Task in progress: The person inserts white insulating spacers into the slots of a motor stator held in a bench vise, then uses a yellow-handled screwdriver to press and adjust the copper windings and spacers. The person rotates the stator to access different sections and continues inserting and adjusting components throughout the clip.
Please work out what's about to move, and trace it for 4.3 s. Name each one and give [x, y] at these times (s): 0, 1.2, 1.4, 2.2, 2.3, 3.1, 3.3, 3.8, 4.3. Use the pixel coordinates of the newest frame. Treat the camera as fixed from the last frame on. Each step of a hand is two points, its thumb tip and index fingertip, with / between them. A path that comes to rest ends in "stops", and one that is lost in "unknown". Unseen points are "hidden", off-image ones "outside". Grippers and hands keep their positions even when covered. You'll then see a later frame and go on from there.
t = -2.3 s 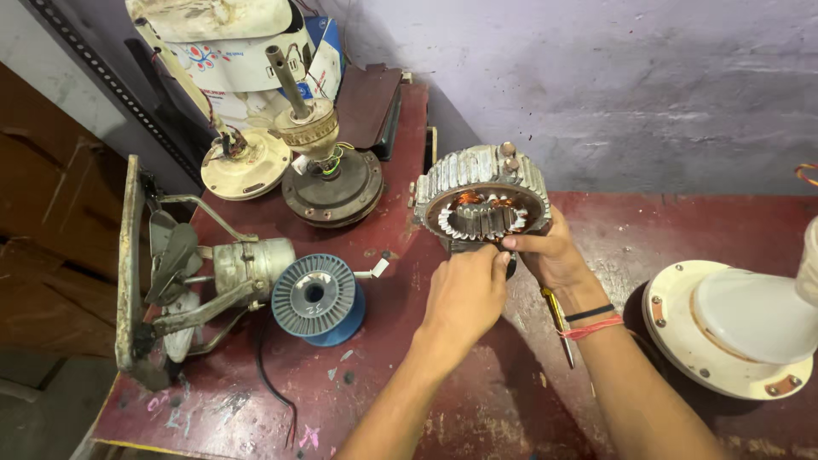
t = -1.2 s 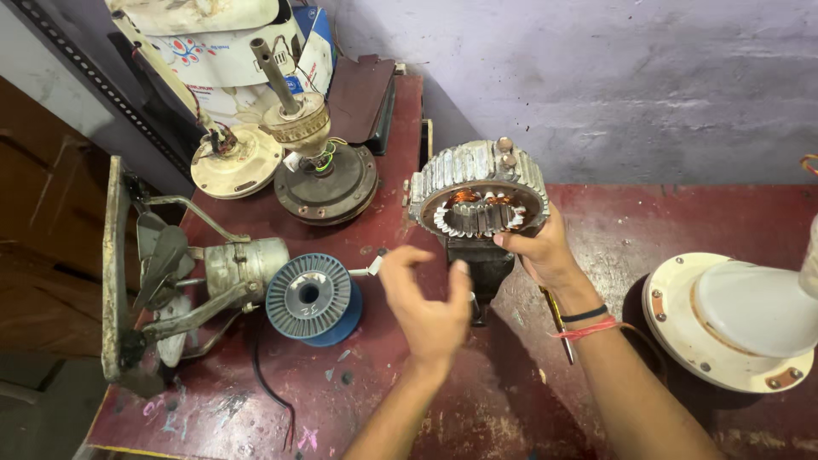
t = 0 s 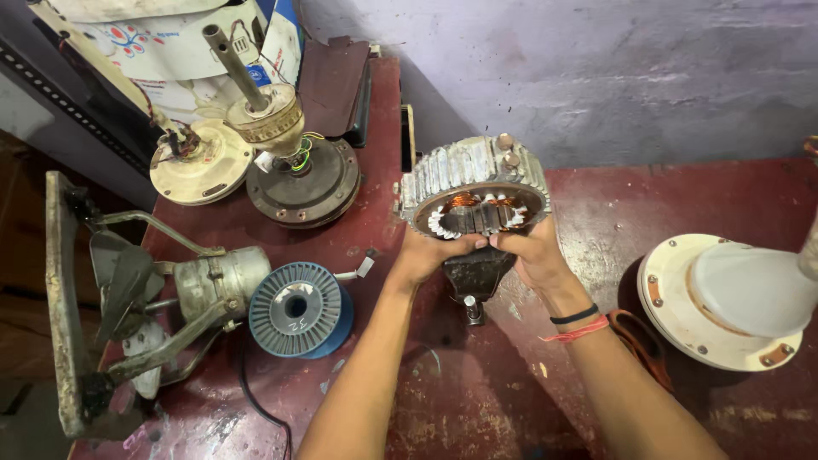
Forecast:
left hand: [480, 246]/[472, 207] [477, 244]/[466, 198] [472, 243]/[466, 195] [413, 151]/[442, 155] [419, 147]/[448, 155] [430, 160]/[450, 158] [432, 159]/[452, 158] [434, 167]/[452, 167] [433, 166]/[454, 170]
right hand: [497, 238]/[497, 192] [506, 339]/[506, 346] [502, 382]/[509, 374] [501, 238]/[508, 240] [501, 237]/[510, 240] [495, 235]/[502, 246] [497, 237]/[505, 246] [505, 246]/[511, 253] [504, 265]/[509, 269]

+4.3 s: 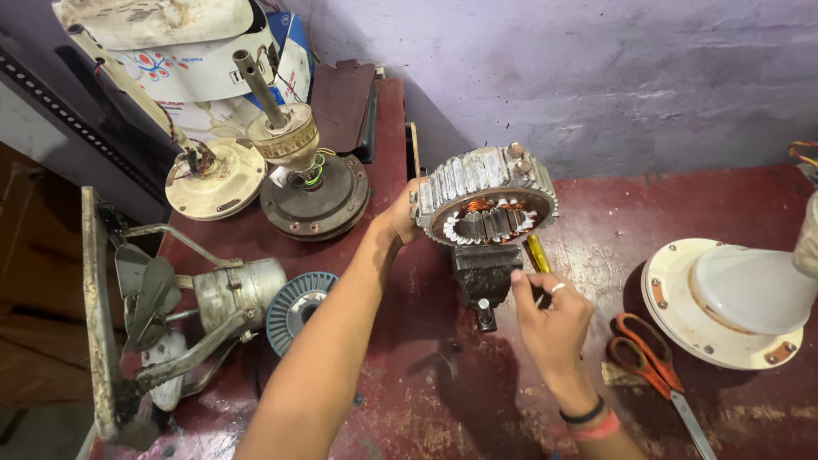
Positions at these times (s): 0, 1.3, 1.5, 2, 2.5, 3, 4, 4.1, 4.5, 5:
blue spool of copper wire: [309, 317] [309, 317] [309, 317] [309, 317] [309, 317] [309, 317] [356, 331] [368, 328] [396, 323] [301, 359]
left hand: [444, 180]/[464, 184] [444, 189]/[463, 189] [441, 190]/[459, 187] [417, 184]/[434, 172] [557, 429]/[572, 452] [550, 445]/[548, 454] [378, 358]/[326, 297] [386, 353]/[330, 297] [389, 329]/[353, 298] [284, 349]/[262, 322]
right hand: [519, 272]/[524, 277] [505, 244]/[515, 165] [509, 242]/[517, 170] [524, 254]/[537, 181] [490, 414]/[482, 405] [476, 414]/[475, 411] [442, 387]/[448, 349] [425, 403]/[435, 354] [409, 368]/[423, 359] [561, 388]/[561, 395]

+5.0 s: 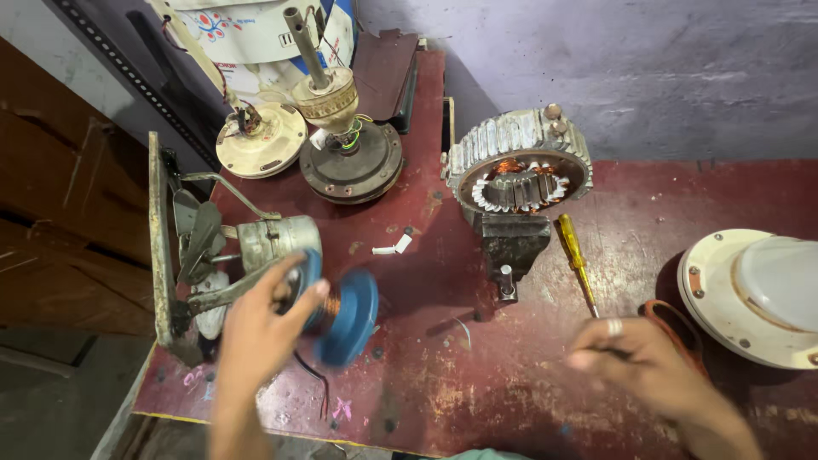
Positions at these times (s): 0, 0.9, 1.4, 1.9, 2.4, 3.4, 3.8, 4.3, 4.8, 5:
blue spool of copper wire: [327, 307] [342, 348] stops
left hand: [313, 288]/[295, 264] [363, 346]/[316, 303] [415, 301]/[397, 271] [537, 246]/[550, 221] [534, 258]/[548, 212] [531, 257]/[550, 222] [533, 256]/[541, 220] [519, 242]/[529, 213] stops
right hand: [578, 359]/[578, 367] [633, 405]/[638, 393] [575, 242]/[585, 226] [556, 232]/[564, 226] [553, 224]/[559, 216] [547, 286]/[553, 277] [551, 247]/[557, 237] [543, 206]/[552, 197] [556, 222]/[567, 207] [564, 250]/[573, 238]

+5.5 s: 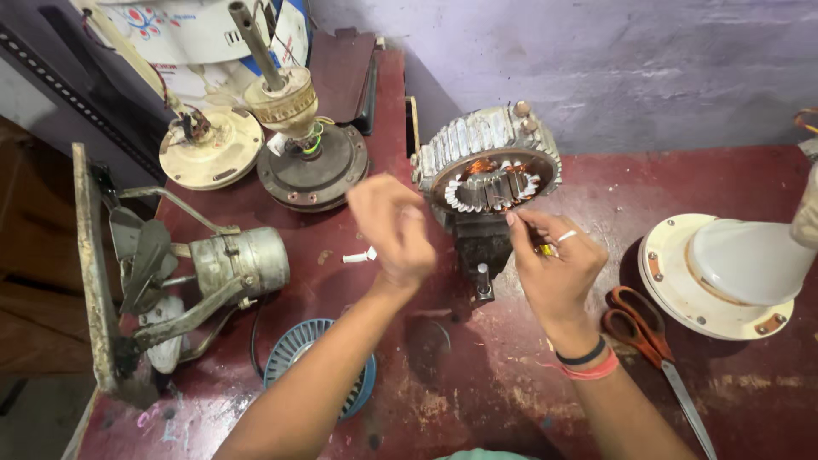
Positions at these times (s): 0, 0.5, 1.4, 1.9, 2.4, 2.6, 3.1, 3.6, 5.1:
left hand: [413, 212]/[414, 200] [425, 118]/[464, 146] [435, 138]/[463, 145] [434, 139]/[461, 143] [436, 141]/[462, 147] [437, 142]/[461, 148] [436, 145]/[456, 151] [438, 147]/[461, 148] [440, 149]/[463, 149]
right hand: [515, 216]/[523, 209] [513, 199]/[522, 197] [510, 208]/[521, 202] [507, 222]/[516, 216] [491, 218]/[499, 210] [491, 219]/[499, 211] [499, 215]/[506, 213] [508, 201]/[519, 218] [516, 221]/[522, 243]

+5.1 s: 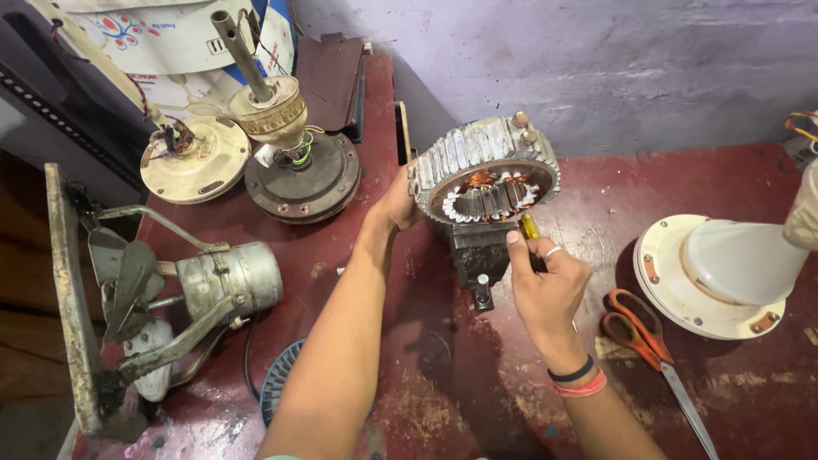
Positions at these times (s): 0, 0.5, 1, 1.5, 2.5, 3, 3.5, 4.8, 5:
left hand: [434, 157]/[457, 156] [413, 143]/[435, 129] [425, 251]/[434, 251] [521, 275]/[506, 264] [538, 274]/[521, 274] [543, 335]/[542, 337] [490, 439]/[475, 403] [528, 311]/[502, 294] [561, 261]/[526, 269]
right hand: [515, 232]/[522, 254] [520, 226]/[587, 151] [501, 231]/[502, 179] [508, 234]/[505, 179] [511, 224]/[510, 171] [511, 226]/[509, 176] stops

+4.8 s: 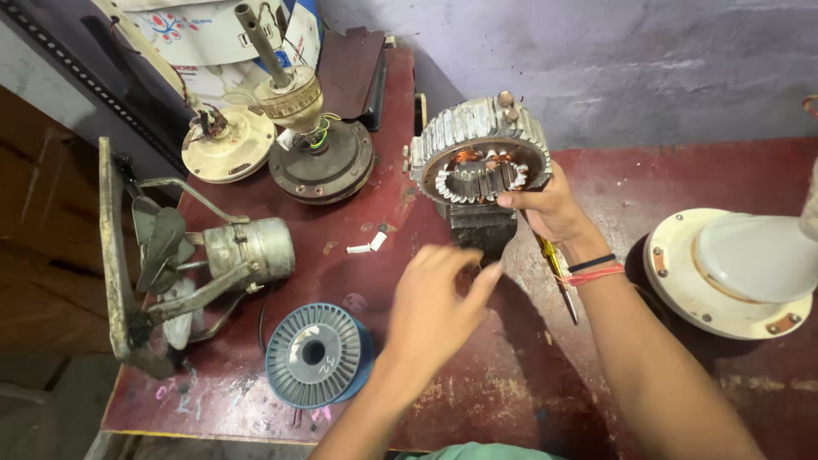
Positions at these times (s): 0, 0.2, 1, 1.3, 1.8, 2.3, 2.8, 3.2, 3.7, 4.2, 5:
left hand: [495, 276]/[476, 262] [538, 235]/[506, 243] [473, 353]/[466, 318] [470, 254]/[474, 231] [494, 237]/[509, 207] [494, 234]/[504, 208] [502, 230]/[499, 207] [484, 215]/[482, 208] [460, 203]/[457, 208] [374, 115]/[423, 127] [430, 107]/[466, 127]
right hand: [500, 201]/[497, 156] [501, 201]/[496, 157] [524, 200]/[525, 156] [542, 247]/[552, 235] [514, 279]/[526, 264] [499, 273]/[505, 265] [507, 225]/[506, 226] [512, 213]/[512, 204] [497, 213]/[495, 197] [495, 200]/[492, 171] [480, 202]/[479, 165]

